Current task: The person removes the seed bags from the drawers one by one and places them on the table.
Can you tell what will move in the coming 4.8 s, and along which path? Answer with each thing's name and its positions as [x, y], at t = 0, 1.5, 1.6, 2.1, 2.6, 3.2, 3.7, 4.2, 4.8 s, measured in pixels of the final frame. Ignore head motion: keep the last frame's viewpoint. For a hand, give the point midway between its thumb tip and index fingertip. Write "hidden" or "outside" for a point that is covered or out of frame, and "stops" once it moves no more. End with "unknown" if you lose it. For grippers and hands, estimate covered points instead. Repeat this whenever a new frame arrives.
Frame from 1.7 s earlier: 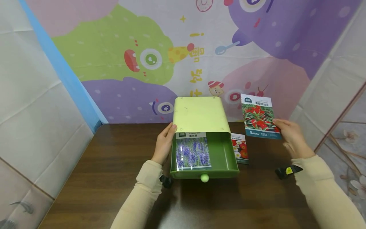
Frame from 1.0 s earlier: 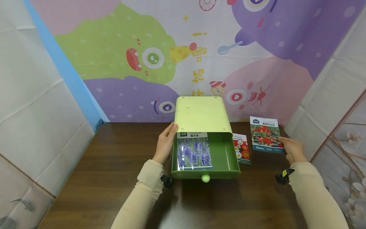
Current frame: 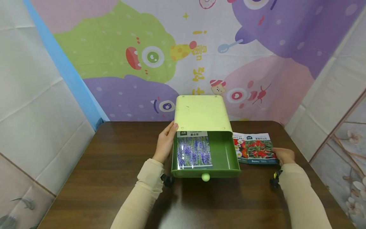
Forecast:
right hand: [269, 149] [268, 148] [268, 148] [261, 130] [242, 118] [209, 137] [199, 150] stops

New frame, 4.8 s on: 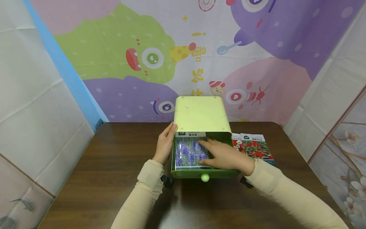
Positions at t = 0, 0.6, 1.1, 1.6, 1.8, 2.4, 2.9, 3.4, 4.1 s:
lavender seed packet: [192, 151] [191, 151] [192, 151] [192, 151] [192, 150] [197, 149] [199, 152] [202, 157] [213, 159]
right hand: [196, 149] [200, 142] [206, 140] [202, 149] [202, 150] [207, 144] [210, 144] [213, 147] [223, 149]

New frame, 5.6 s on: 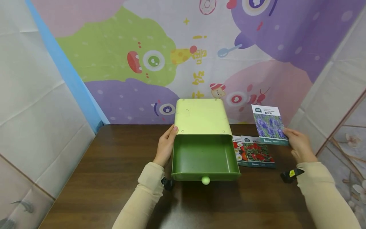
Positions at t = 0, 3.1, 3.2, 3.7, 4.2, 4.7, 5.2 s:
lavender seed packet: [269, 125] [275, 154] stops
right hand: [275, 128] [281, 148] [279, 145] [258, 129] [233, 140] [216, 162] [206, 182]

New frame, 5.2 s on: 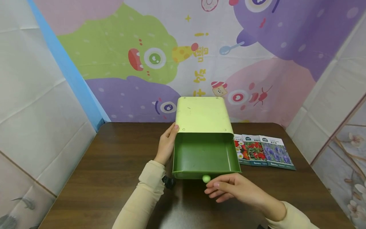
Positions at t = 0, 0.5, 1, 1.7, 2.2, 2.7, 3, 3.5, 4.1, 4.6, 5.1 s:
green drawer with round knob: [206, 156] [206, 156] [206, 155] [205, 147] [205, 143] [204, 138] stops
right hand: [207, 181] [202, 179] [201, 175] [200, 156] [199, 147] [199, 142] [199, 141] [201, 142] [204, 152] [197, 152] [197, 152]

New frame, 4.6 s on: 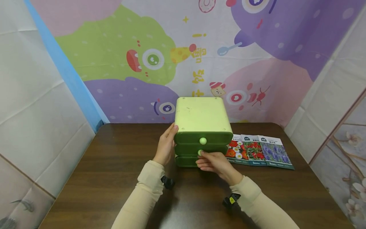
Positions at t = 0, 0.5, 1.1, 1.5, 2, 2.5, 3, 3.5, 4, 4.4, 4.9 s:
green drawer with round knob: [201, 149] [201, 149] [202, 154] [203, 157] [204, 161] [204, 167] [204, 170] stops
right hand: [196, 153] [196, 153] [197, 158] [197, 164] [199, 172] [199, 182] [198, 191] [197, 195] [200, 192] [210, 159] [208, 147]

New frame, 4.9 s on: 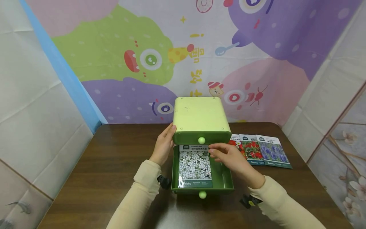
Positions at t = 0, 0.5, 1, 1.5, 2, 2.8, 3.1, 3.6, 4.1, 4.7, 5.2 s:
white flower seed packet: [195, 166] [195, 166] [194, 166] [192, 166] [191, 166] [191, 166] [191, 166] [191, 166] [196, 164] [206, 167] [221, 172]
right hand: [206, 147] [199, 155] [198, 157] [197, 157] [199, 153] [202, 155] [200, 160] [200, 162] [203, 157] [213, 159] [228, 162]

